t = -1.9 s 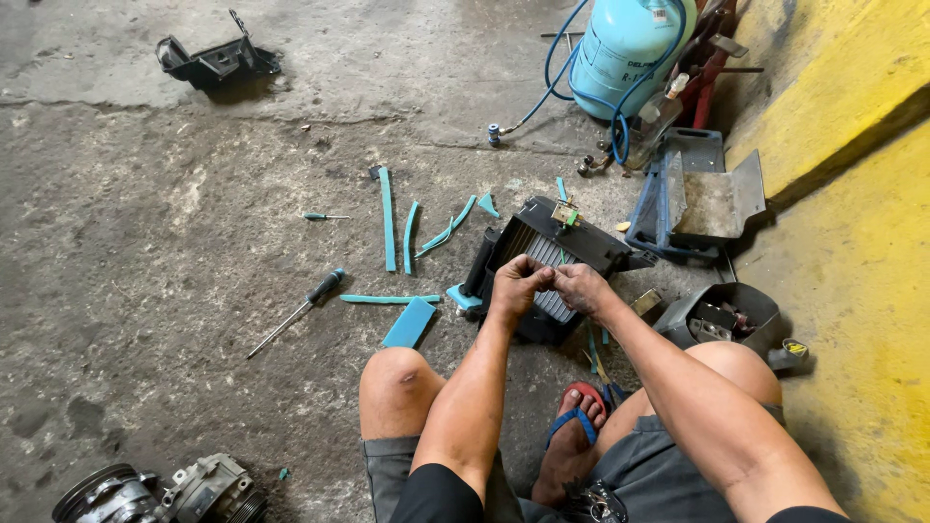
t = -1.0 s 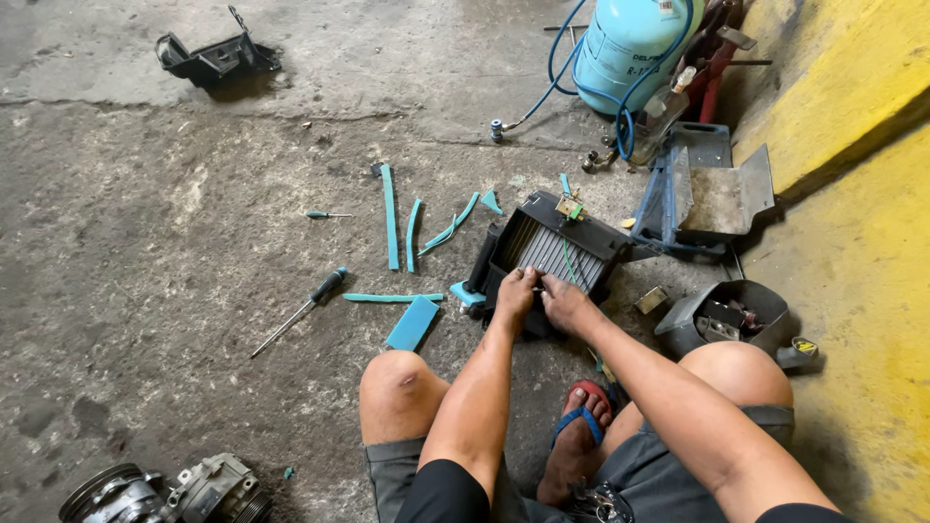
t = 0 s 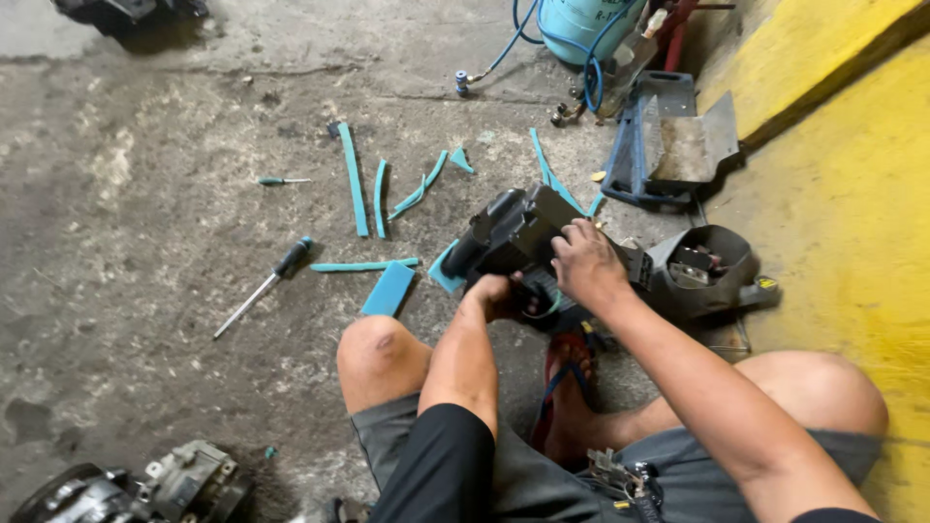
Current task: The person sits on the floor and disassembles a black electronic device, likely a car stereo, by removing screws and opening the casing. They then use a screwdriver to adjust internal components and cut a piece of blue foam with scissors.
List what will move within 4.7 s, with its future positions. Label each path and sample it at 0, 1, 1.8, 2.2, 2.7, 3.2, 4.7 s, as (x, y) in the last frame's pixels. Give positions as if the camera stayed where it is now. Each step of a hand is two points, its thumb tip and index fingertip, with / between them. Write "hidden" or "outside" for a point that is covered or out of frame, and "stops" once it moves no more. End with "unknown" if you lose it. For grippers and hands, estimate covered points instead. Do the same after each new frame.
black plastic evaporator housing: (541, 254) (537, 268) (547, 269) (546, 272) (545, 274) (545, 270) (542, 267)
left hand: (519, 272)/(529, 280) (510, 260)/(514, 271) (506, 275)/(515, 281) (515, 280)/(512, 295) (526, 301)/(525, 306) (525, 315)/(532, 331) (533, 295)/(536, 301)
right hand: (560, 265)/(559, 249) (591, 259)/(588, 234) (633, 258)/(614, 242) (624, 274)/(603, 256) (623, 277)/(604, 263) (619, 283)/(597, 265) (610, 275)/(594, 255)

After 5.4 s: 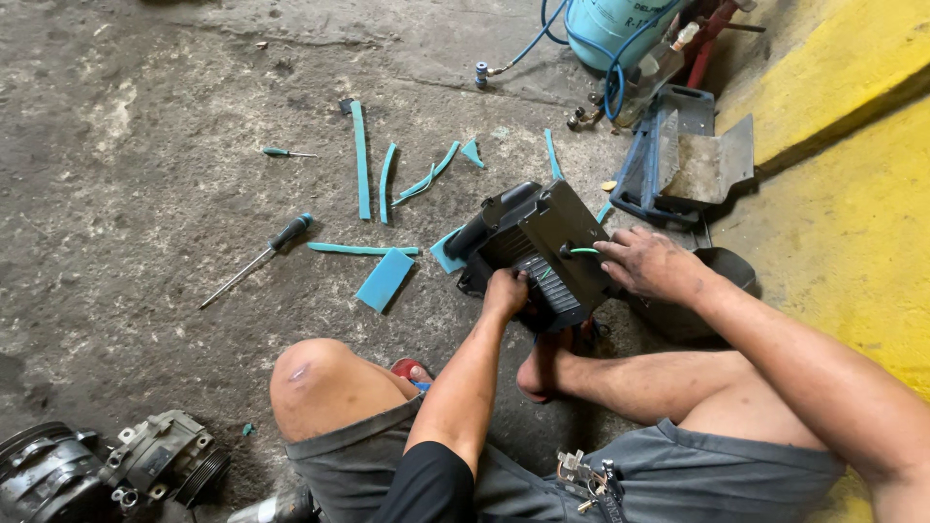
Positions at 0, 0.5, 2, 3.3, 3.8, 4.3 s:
black plastic evaporator housing: (543, 254) (547, 249) (539, 241) (544, 240) (544, 238) (534, 235)
metal thermostat switch with green wire: hidden (636, 234) (624, 241) (620, 239) (624, 230) (603, 237)
left hand: (525, 271)/(523, 277) (529, 265)/(527, 274) (522, 264)/(515, 266) (515, 263)/(514, 261) (520, 270)/(522, 287) (509, 243)/(502, 257)
right hand: (605, 271)/(598, 245) (613, 191)/(601, 203) (602, 214)/(600, 212) (601, 213)/(599, 211) (602, 211)/(600, 215) (592, 237)/(591, 218)

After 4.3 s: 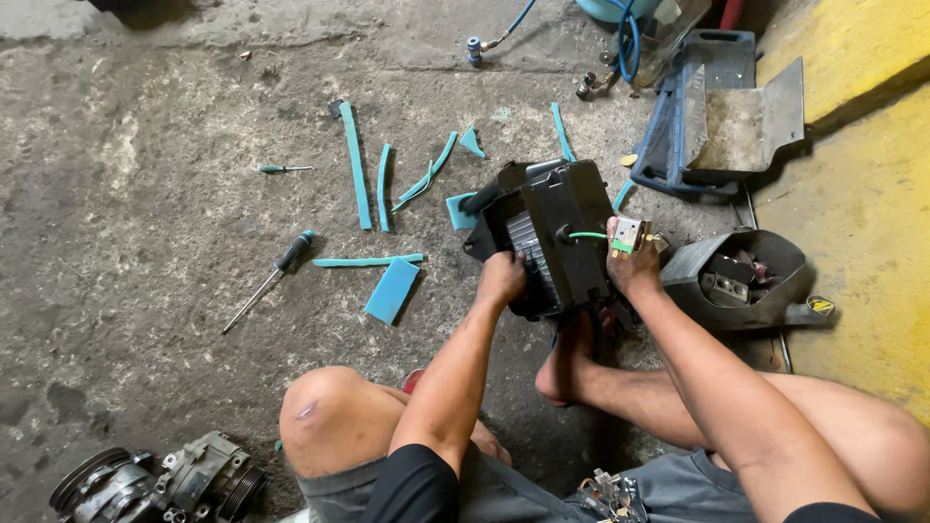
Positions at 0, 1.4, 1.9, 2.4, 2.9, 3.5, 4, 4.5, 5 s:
black plastic evaporator housing: (549, 238) (553, 248) (551, 242) (551, 240) (563, 253) (551, 271) (569, 285) (551, 257) (533, 269)
metal thermostat switch with green wire: (626, 234) (648, 241) (630, 243) (629, 238) (651, 247) (603, 198) (600, 205) (549, 159) (468, 198)
left hand: (523, 250)/(517, 263) (533, 257)/(527, 259) (524, 269)/(521, 269) (524, 267)/(521, 267) (515, 262)/(500, 255) (543, 311)/(549, 324) (536, 284)/(493, 219) (522, 275)/(494, 227) (477, 281)/(464, 247)
right hand: (613, 235)/(612, 214) (619, 236)/(621, 222) (617, 234)/(619, 225) (622, 250)/(626, 232) (641, 259)/(656, 264) (634, 273)/(632, 268) (560, 309)/(567, 299) (577, 288)/(586, 275) (551, 290)/(558, 290)

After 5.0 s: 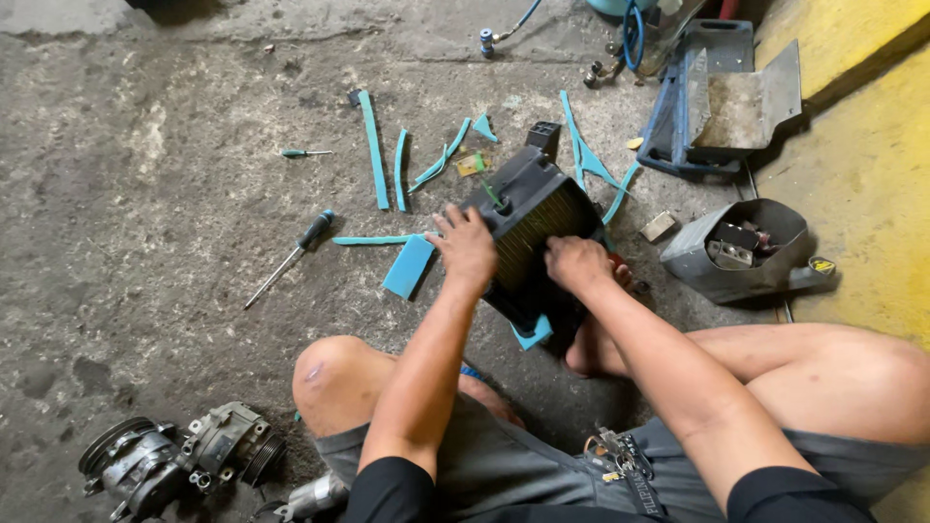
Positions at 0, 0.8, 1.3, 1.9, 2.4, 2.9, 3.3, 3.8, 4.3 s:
black plastic evaporator housing: (535, 232) (549, 227) stops
metal thermostat switch with green wire: (471, 164) (523, 155) (539, 149) stops
left hand: (480, 243)/(468, 212) (519, 241)/(499, 207) (522, 237)/(507, 200) (523, 240)/(507, 200) stops
right hand: (552, 255)/(559, 254) (579, 268)/(582, 270) (568, 268)/(575, 270) (588, 265)/(590, 266) (594, 264)/(593, 270) (588, 263)/(589, 270) stops

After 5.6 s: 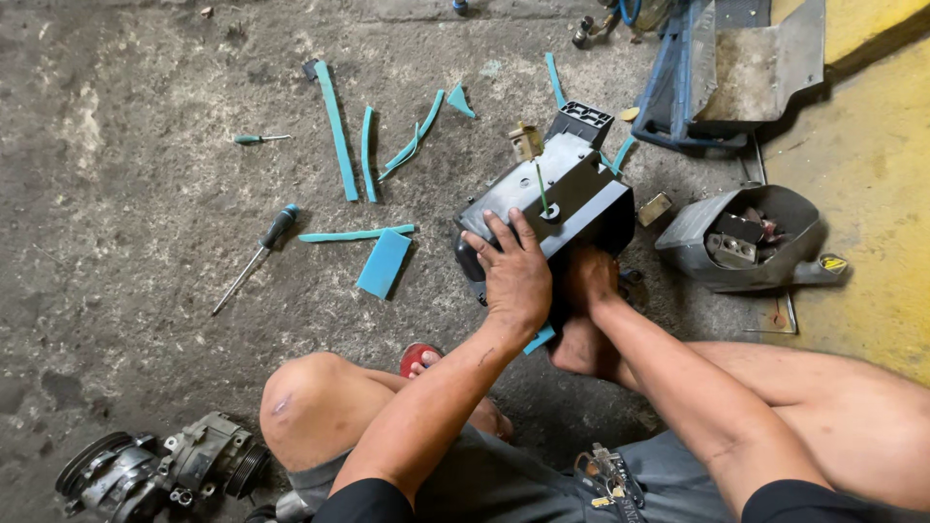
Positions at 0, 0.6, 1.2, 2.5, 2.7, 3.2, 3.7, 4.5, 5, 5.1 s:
left hand: (520, 256)/(509, 212) (520, 249)/(506, 203) (525, 246)/(513, 201) (529, 248)/(517, 200) (530, 249)/(517, 202) (533, 247)/(517, 202) (539, 247)/(520, 203) (537, 254)/(516, 192) (555, 252)/(521, 198) (551, 254)/(519, 198)
right hand: (569, 270)/(570, 264) (599, 256)/(605, 245) (595, 255)/(599, 258) (600, 249)/(596, 250) (601, 251)/(598, 248) (597, 250)/(599, 247) (596, 247)/(593, 240) (596, 245)/(595, 248) (594, 240)/(592, 241) (596, 238)/(593, 238)

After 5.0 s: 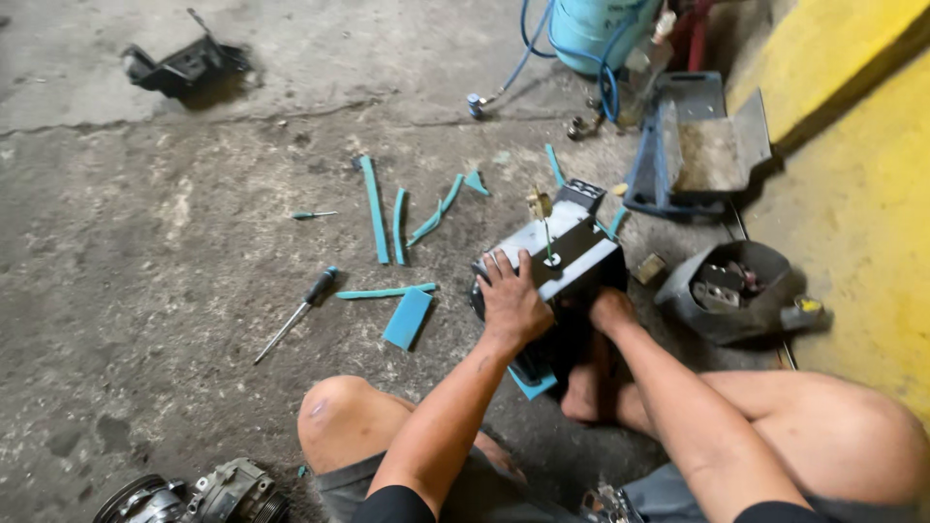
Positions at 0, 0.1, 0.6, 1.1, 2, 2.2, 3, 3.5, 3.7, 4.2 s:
metal thermostat switch with green wire: (541, 205) (536, 208) (535, 205) (539, 203) (531, 202) (533, 203) (540, 204) (544, 209) (561, 200) (610, 205)
left hand: (550, 297)/(517, 249) (547, 299)/(516, 250) (540, 299)/(516, 248) (548, 294)/(519, 248) (538, 291)/(516, 243) (537, 294)/(517, 245) (534, 300)/(522, 244) (558, 255)/(549, 244) (565, 232)/(564, 231) (590, 240)/(588, 230)
right hand: (593, 294)/(592, 296) (595, 292)/(593, 293) (595, 298)/(595, 300) (592, 296)/(592, 298) (589, 301)/(589, 305) (586, 298)/(586, 303) (585, 293)/(598, 277) (587, 283)/(584, 254) (594, 288)/(591, 256) (598, 289)/(598, 257)

